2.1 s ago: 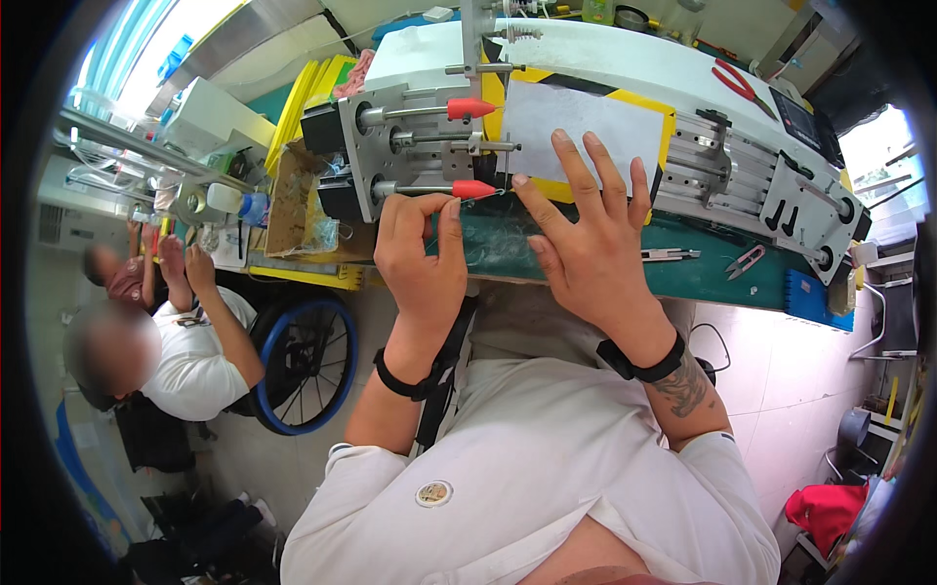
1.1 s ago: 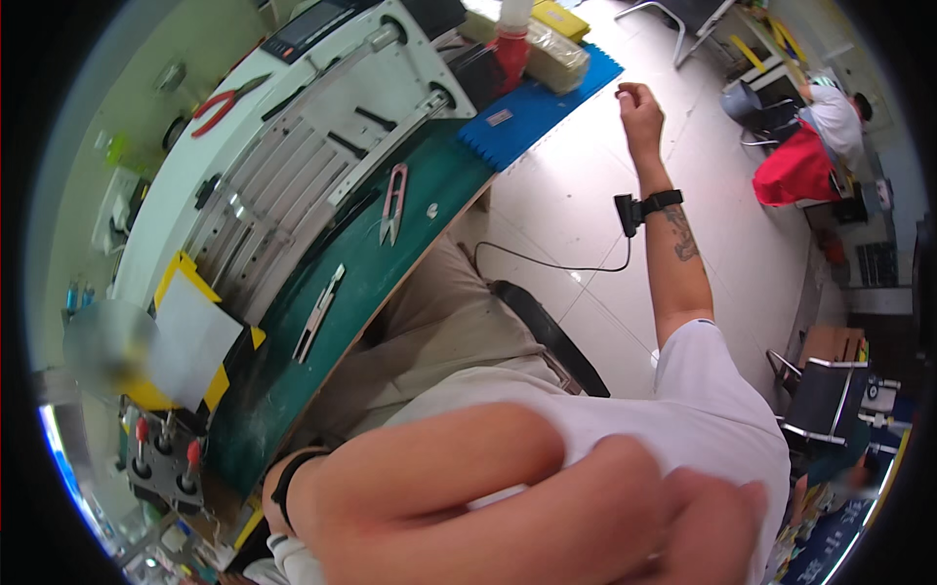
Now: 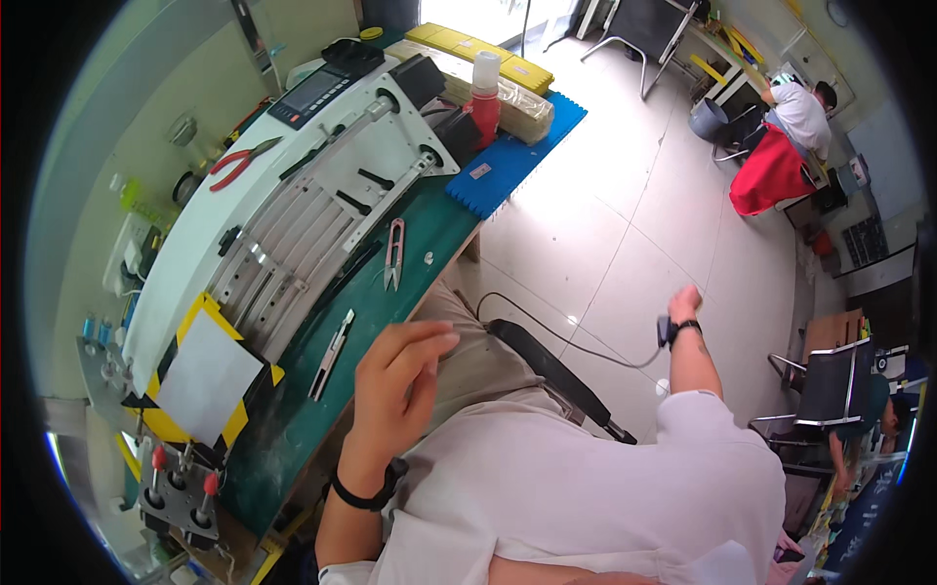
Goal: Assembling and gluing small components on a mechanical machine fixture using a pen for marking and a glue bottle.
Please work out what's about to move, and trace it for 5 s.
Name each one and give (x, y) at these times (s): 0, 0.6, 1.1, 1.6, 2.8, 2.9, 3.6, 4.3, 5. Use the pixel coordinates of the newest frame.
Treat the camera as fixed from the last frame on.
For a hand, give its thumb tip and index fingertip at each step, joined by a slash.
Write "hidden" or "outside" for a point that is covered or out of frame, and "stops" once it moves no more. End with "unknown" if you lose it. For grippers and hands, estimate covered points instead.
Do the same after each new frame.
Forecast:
left hand: (423, 356)/(451, 337) (417, 342)/(417, 329) (366, 321)/(370, 320) (346, 302)/(353, 302) (318, 300)/(316, 305) (318, 293)/(316, 297) (327, 185)/(315, 165) (231, 509)/(191, 449) (185, 446)/(178, 424)
right hand: (686, 281)/(691, 294) (436, 337)/(437, 332) (383, 321)/(384, 319) (361, 296)/(365, 295) (370, 112)/(376, 102) (365, 115)/(370, 105) (407, 197)/(409, 197) (259, 318)/(260, 318) (214, 370)/(194, 362)

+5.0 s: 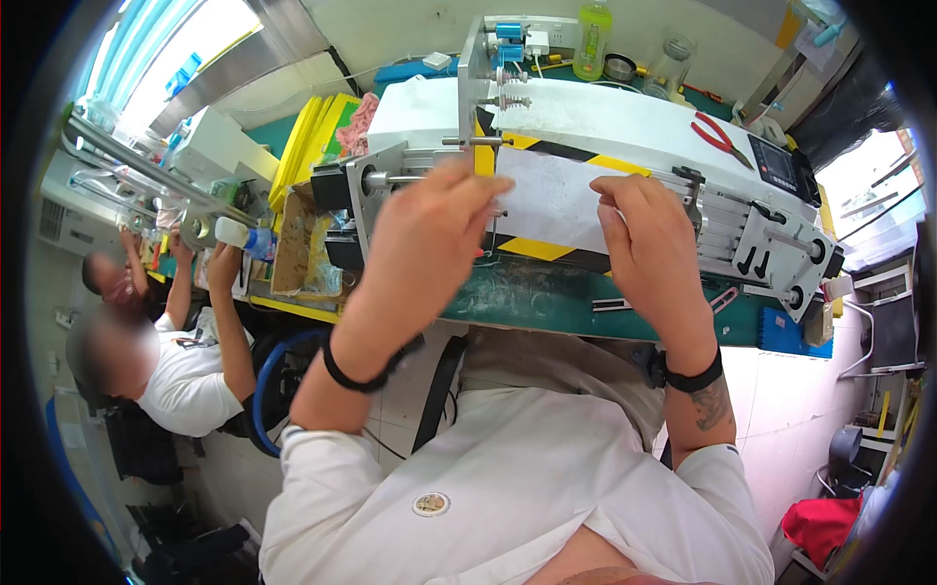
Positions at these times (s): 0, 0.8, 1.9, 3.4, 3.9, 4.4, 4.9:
small white glue bottle: (837, 288) (837, 288) (837, 288) (837, 270) (736, 335) (696, 316) (704, 313)
left hand: (492, 205)/(511, 188) (475, 254)/(507, 235) (455, 207)/(452, 211) (592, 371)/(592, 367) (581, 354)/(588, 345) (524, 346)/(535, 331) (553, 533)/(645, 529)
right hand: (600, 214)/(596, 189) (523, 229)/(504, 191) (548, 236)/(532, 197) (837, 277)/(849, 278) (740, 348)/(751, 315) (699, 323)/(700, 291) (706, 328)/(708, 277)

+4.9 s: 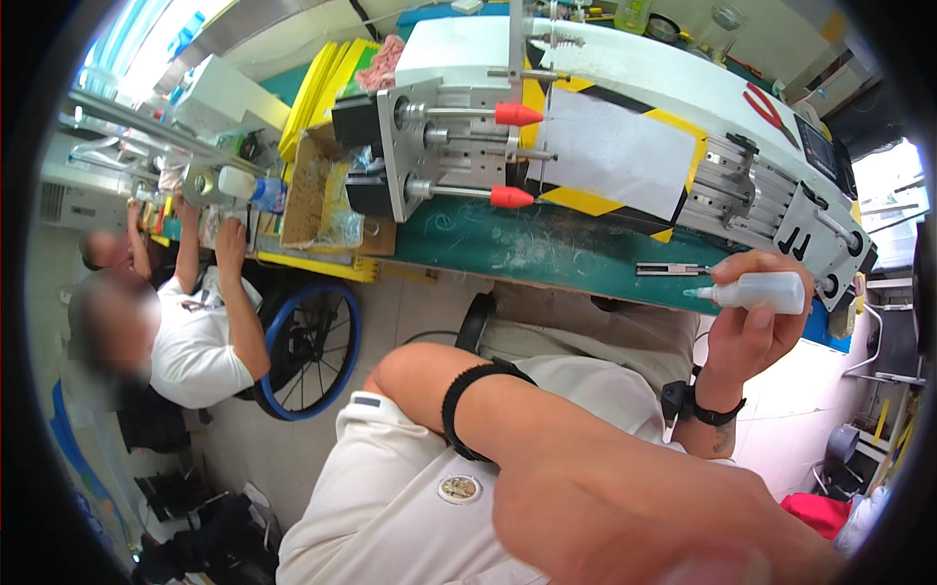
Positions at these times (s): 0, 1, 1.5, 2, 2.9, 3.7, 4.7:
small white glue bottle: (758, 294) (649, 86) (659, 87) (659, 86) (668, 91) (645, 162) (632, 164)
left hand: (646, 539)/(722, 525) (500, 145)/(501, 149) (498, 168)/(487, 138) (501, 140)/(500, 130) (538, 193)/(536, 186) (513, 220)/(522, 218) (548, 281)/(552, 275)
right hand: (767, 310)/(766, 258) (660, 70)/(646, 75) (670, 74)/(652, 75) (674, 74)/(653, 75) (682, 83)/(667, 81) (648, 164)/(643, 147) (636, 162)/(631, 153)

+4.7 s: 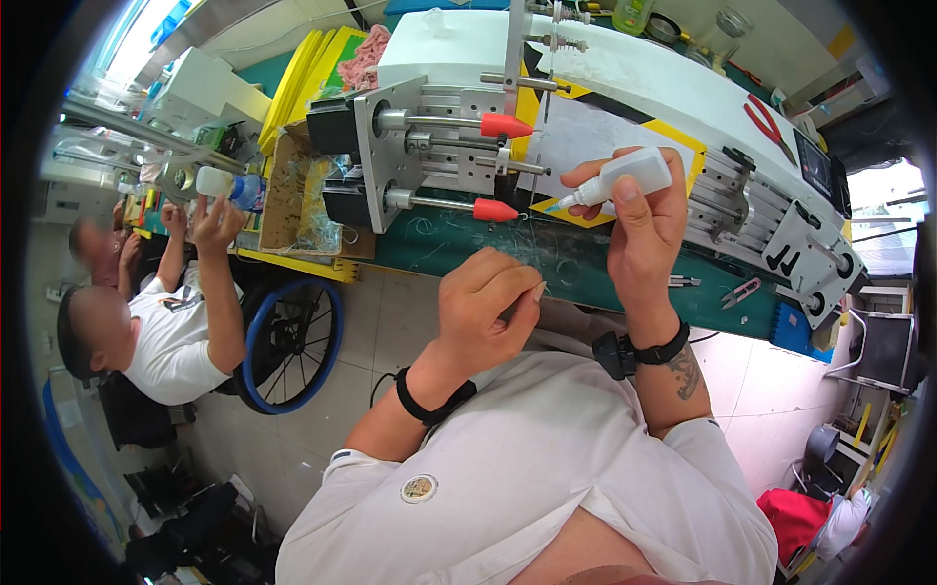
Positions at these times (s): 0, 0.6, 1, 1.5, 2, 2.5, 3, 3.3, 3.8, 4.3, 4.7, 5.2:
small white glue bottle: (624, 177) (706, 209) (878, 318) (852, 301) stops
slim pen-like utility knife: (682, 281) (682, 281) (682, 281) (706, 285) (756, 312) (627, 130) (657, 145) (662, 159) (626, 187) (684, 221) (626, 263) (614, 259)
left hand: (530, 288)/(534, 283) (536, 280)/(533, 284) (575, 311)/(580, 303) (632, 282)/(637, 269) (560, 234)/(545, 215) (537, 186)/(534, 184) (529, 204)/(531, 207) (293, 165)/(283, 128) (525, 120)/(537, 115) (528, 132)/(545, 129) (536, 243)/(529, 235) (533, 248)/(532, 249)
right hand: (627, 174)/(622, 161) (709, 212)/(706, 188) (874, 306)/(875, 307) (758, 314)/(770, 299) (665, 277)/(669, 260) (558, 135)/(562, 138) (574, 138)/(574, 143) (577, 146)/(578, 142) (561, 158)/(567, 143) (602, 177)/(606, 162) (569, 236)/(574, 228) (559, 235)/(564, 228)

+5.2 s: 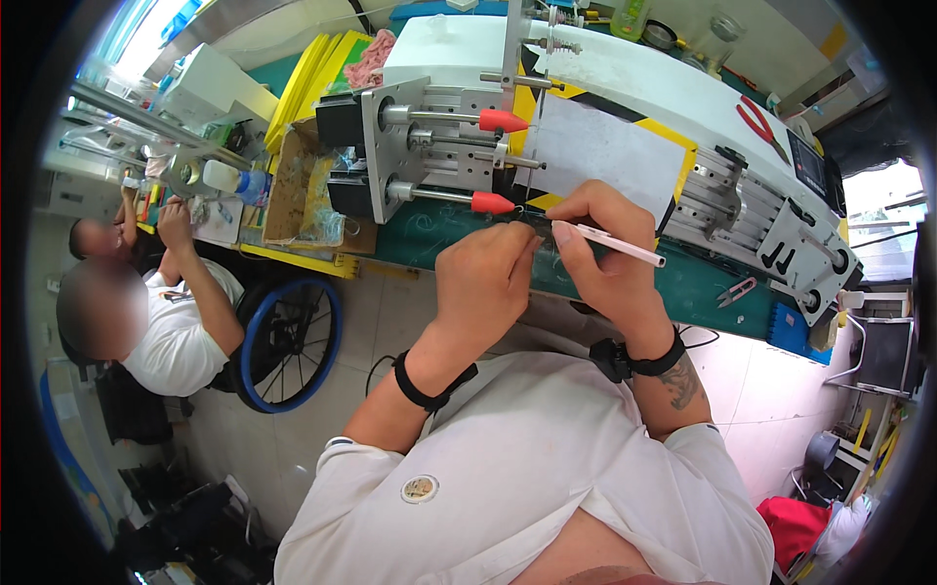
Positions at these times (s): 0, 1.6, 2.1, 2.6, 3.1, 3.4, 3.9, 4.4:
slim pen-like utility knife: (605, 240) (594, 251) (607, 245) (611, 255) (628, 289) (641, 287) (662, 283) (682, 280)
left hand: (531, 244)/(529, 244) (511, 205)/(517, 199) (515, 200)/(527, 193) (514, 202)/(525, 193) (580, 234)/(637, 220) (732, 256)/(738, 246) (775, 269)/(776, 267) (735, 288)/(740, 284)
right hand: (555, 229)/(560, 222) (543, 230)/(547, 219) (558, 223)/(562, 216) (558, 230)/(559, 219) (646, 306)/(644, 274) (666, 294)/(679, 267) (659, 291)/(674, 272) (661, 281)/(678, 259)

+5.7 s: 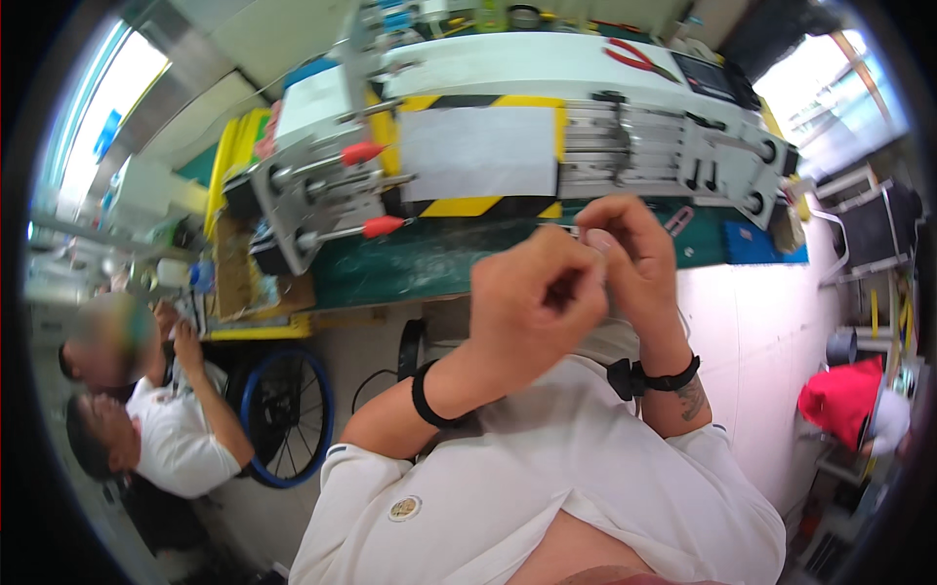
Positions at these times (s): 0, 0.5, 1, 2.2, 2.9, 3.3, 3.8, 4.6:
left hand: (599, 286)/(596, 281) (690, 289)/(707, 279) (694, 267)/(724, 250) (707, 120)/(705, 117) (679, 155)/(678, 153) (685, 191)/(689, 184) (629, 401)/(648, 392) (685, 258)/(691, 256)
right hand: (585, 238)/(579, 223) (712, 283)/(718, 278) (771, 277)/(774, 276) (637, 254)/(641, 236) (634, 255)/(641, 236) (703, 251)/(707, 234) (442, 184)/(436, 173) (697, 254)/(706, 246)

